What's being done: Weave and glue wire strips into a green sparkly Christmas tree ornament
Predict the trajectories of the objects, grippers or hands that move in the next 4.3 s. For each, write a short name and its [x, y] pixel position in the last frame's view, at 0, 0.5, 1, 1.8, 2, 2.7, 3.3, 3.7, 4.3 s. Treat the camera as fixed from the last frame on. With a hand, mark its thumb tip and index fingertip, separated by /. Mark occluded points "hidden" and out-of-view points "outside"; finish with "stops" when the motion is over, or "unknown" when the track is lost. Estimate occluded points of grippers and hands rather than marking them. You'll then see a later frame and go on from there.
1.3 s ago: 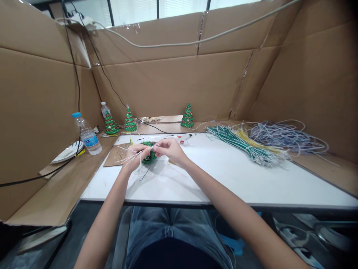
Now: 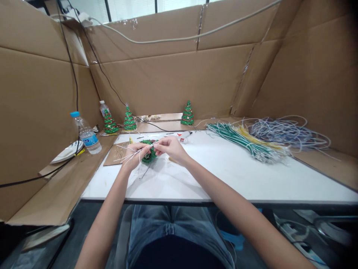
right hand: [153, 146]/[154, 149] [152, 146]/[154, 149] [153, 146]/[153, 148] [152, 146]/[153, 149] [153, 146]/[153, 149] [152, 146]/[154, 148] [152, 144]/[154, 147] [149, 157]/[141, 154] [152, 142]/[152, 144]

